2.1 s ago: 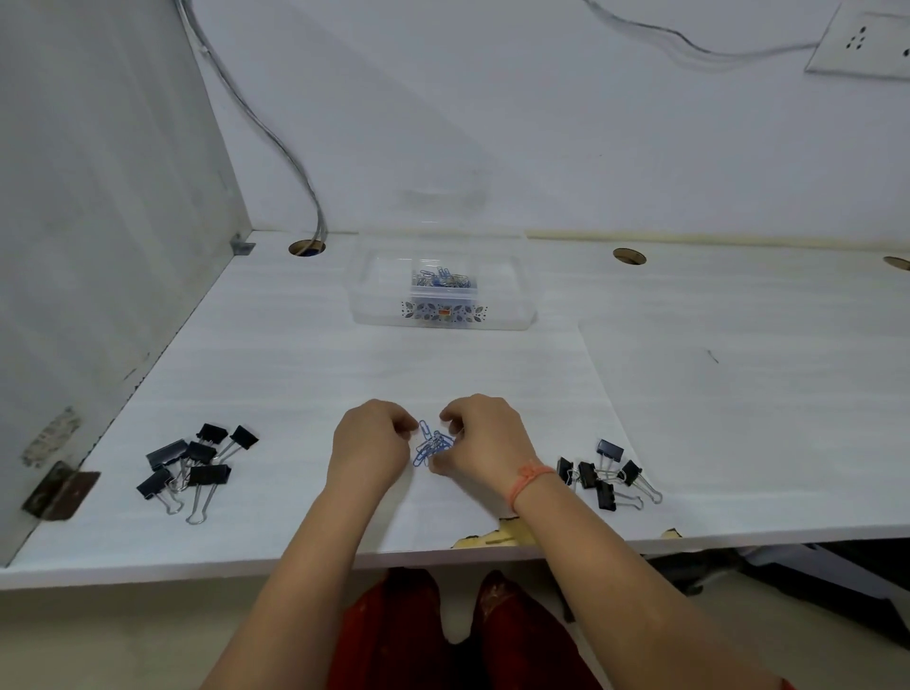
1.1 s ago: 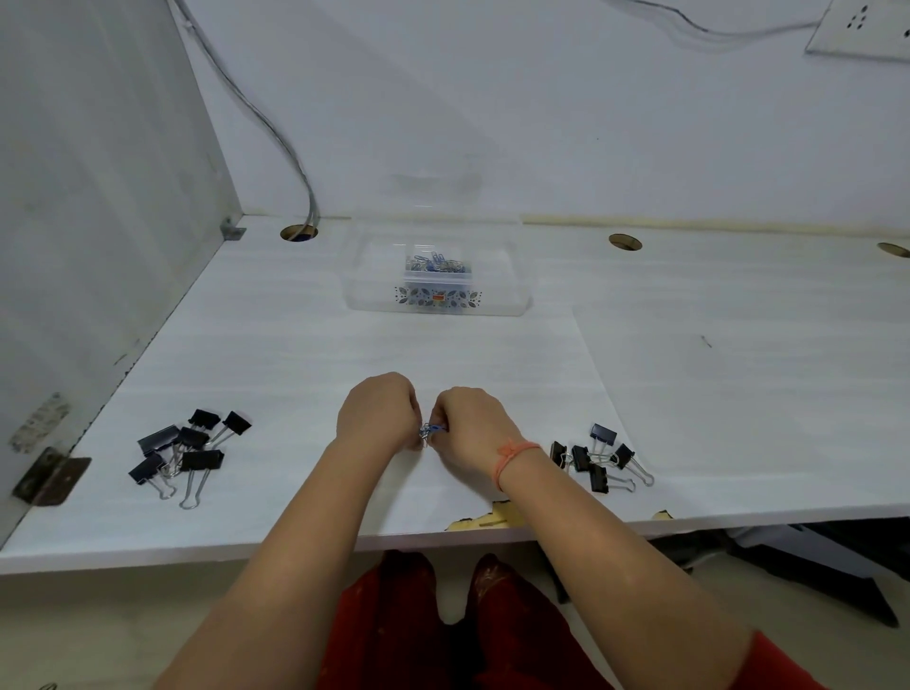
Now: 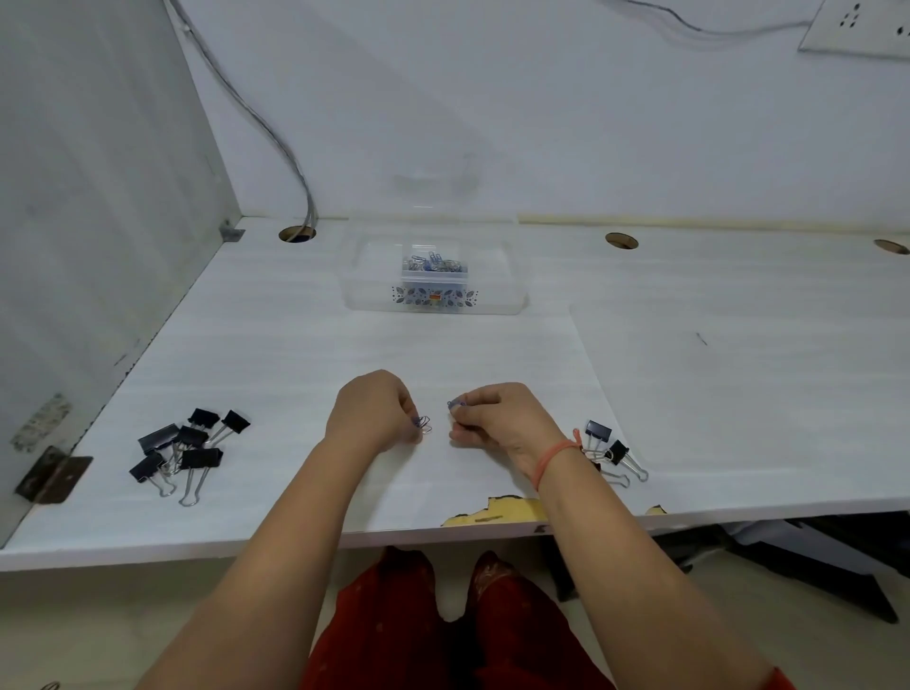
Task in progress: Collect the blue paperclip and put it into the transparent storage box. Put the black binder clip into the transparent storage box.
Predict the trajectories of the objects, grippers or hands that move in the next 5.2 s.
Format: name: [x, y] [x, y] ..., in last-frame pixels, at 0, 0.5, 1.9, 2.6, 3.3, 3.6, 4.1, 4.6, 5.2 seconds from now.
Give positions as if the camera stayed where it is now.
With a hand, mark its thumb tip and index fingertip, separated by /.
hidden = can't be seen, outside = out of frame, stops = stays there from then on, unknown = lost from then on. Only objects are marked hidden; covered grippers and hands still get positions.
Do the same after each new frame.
bunch of blue paperclips: [424, 423] [431, 275] [433, 267] stops
handful of black binder clips: [596, 469] [596, 469] [596, 469] [529, 418] [519, 406] [495, 404] [489, 400] [482, 397] [513, 373]
handful of black binder clips: [609, 448] hidden [603, 447] [544, 418] [542, 403] [529, 401] [582, 393] [544, 437] [583, 387]
left hand: [416, 433]/[417, 425] [418, 292]/[408, 286] [558, 466]/[537, 411] [509, 421]/[504, 385] [503, 405]/[501, 402] [480, 389]/[479, 383] [479, 387]/[477, 391] [498, 374]/[502, 380] [527, 379]/[516, 371]
right hand: [451, 414]/[450, 413] [452, 278]/[453, 265] [624, 459]/[607, 414] [560, 418]/[551, 401] [544, 410]/[534, 391] [529, 407]/[544, 392] [574, 370]/[572, 377] [518, 464]/[519, 413] [596, 362]/[577, 361]

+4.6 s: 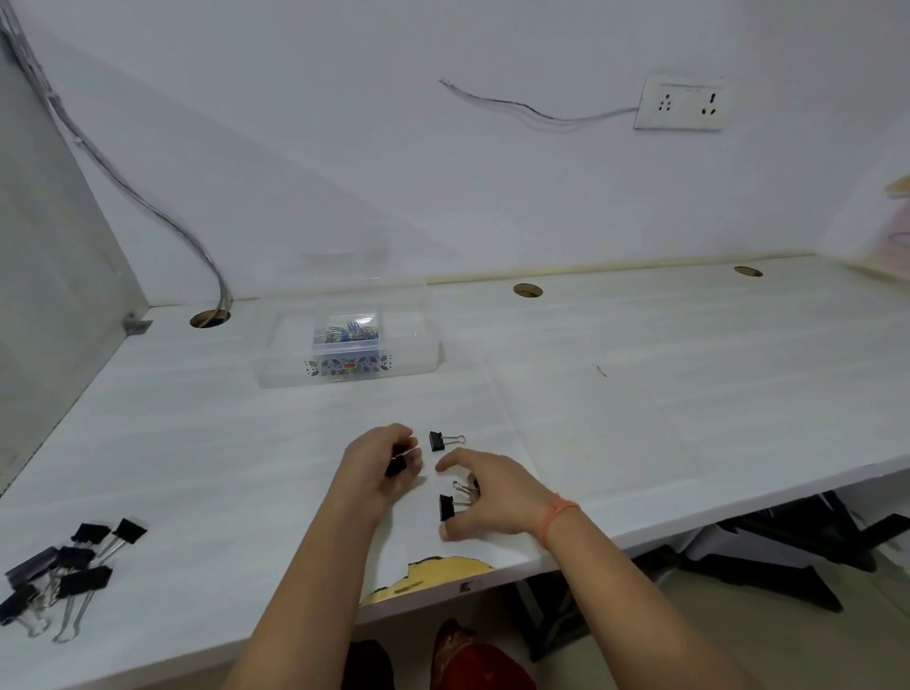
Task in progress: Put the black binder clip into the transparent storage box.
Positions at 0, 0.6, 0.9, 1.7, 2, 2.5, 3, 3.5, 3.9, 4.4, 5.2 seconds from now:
handful of black binder clips: [400, 460] [434, 429] [405, 405] [395, 333] stops
handful of black binder clips: [468, 489] [497, 435] [476, 397] [414, 340] stops
handful of large black binder clips: [40, 573] [40, 573] [40, 573] [40, 573] [40, 573] [40, 573] [68, 560] [80, 555] [25, 573] [92, 535] [97, 514]
handful of large black binder clips: [97, 563] [97, 563] [97, 563] [97, 563] [97, 563] [97, 563] [97, 563] [151, 527] [118, 542] [202, 501] [135, 523]
left hand: [411, 435]/[415, 440] [444, 435]/[433, 428] [409, 392]/[410, 379] [369, 282]/[399, 281] [371, 283]/[391, 282] [314, 386]/[328, 383] [65, 581]/[46, 565] [82, 579]/[84, 557] outside/[26, 552] [89, 536]/[66, 562] [100, 504]/[83, 489]
right hand: [437, 523]/[437, 470] [499, 410]/[481, 411] [467, 366]/[459, 370] [427, 266]/[419, 288] [426, 285]/[417, 288] [360, 375]/[357, 379] [147, 534]/[134, 513] [177, 523]/[183, 503] [89, 567]/[151, 527] [198, 496]/[220, 470] [142, 523]/[109, 505]

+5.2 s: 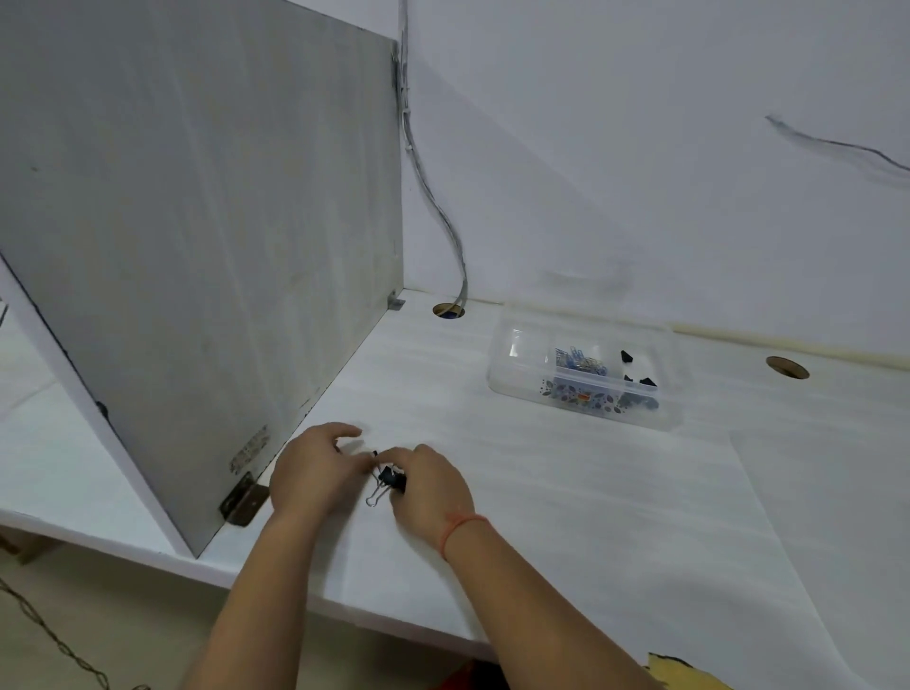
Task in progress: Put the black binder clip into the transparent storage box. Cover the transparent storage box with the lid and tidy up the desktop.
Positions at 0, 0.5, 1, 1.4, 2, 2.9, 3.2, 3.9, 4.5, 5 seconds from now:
handful of large black binder clips: [364, 458] [373, 456] [456, 473] [586, 391] [640, 356] [640, 378] stops
handful of large black binder clips: [392, 479] [476, 455] [587, 490] [700, 396] [665, 358] [657, 390] stops
transparent plastic lid: [846, 548] [846, 548] [846, 548] [846, 548] [846, 548] [846, 548] [853, 563] [819, 495] [615, 432] [572, 339]
left hand: [375, 453]/[364, 435] [390, 464]/[385, 460] [456, 455]/[474, 458] [589, 386]/[602, 381] [644, 328]/[653, 329] [768, 504]/[795, 508] [787, 561]/[818, 567] [773, 514]/[692, 471] [557, 467]/[558, 467] [504, 350]/[495, 326]
right hand: [399, 482]/[378, 456] [451, 448]/[453, 471] [589, 450]/[570, 463] [709, 369]/[695, 370] [690, 307]/[661, 326] [799, 538]/[804, 535] [869, 649]/[863, 654] outside [803, 567]/[820, 576] [703, 385]/[712, 402]

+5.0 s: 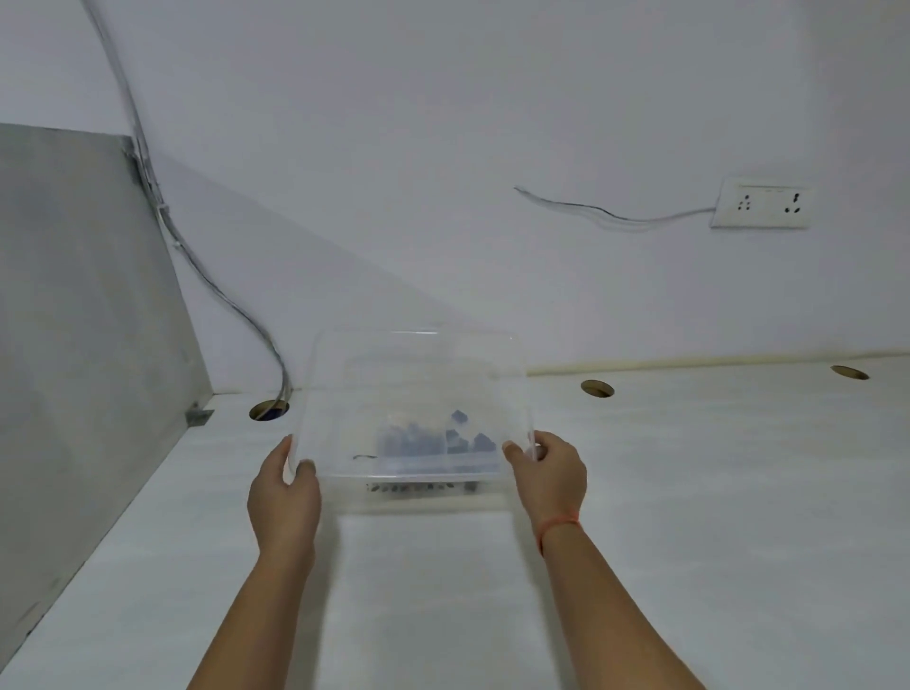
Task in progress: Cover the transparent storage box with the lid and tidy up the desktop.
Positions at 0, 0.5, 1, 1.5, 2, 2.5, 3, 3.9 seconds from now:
transparent plastic lid: [412, 405] [416, 424] [451, 505] [457, 520] [459, 539] [457, 536] [451, 519] [425, 423]
transparent storage box: [418, 448] [418, 448] [457, 562] [464, 584] [463, 586] [461, 580] [460, 579] [427, 443]
left hand: [301, 461]/[291, 432] [307, 466]/[327, 455] [300, 594]/[318, 582] [300, 541]/[303, 579] [320, 483]/[301, 514] [331, 481]/[334, 513] [380, 673]/[315, 564] [362, 499]/[348, 467]
right hand: [510, 441]/[519, 457] [502, 429]/[507, 436] [574, 547]/[582, 544] [601, 525]/[598, 578] [578, 460]/[578, 492] [564, 462]/[552, 503] [551, 652]/[581, 547] [482, 483]/[504, 449]

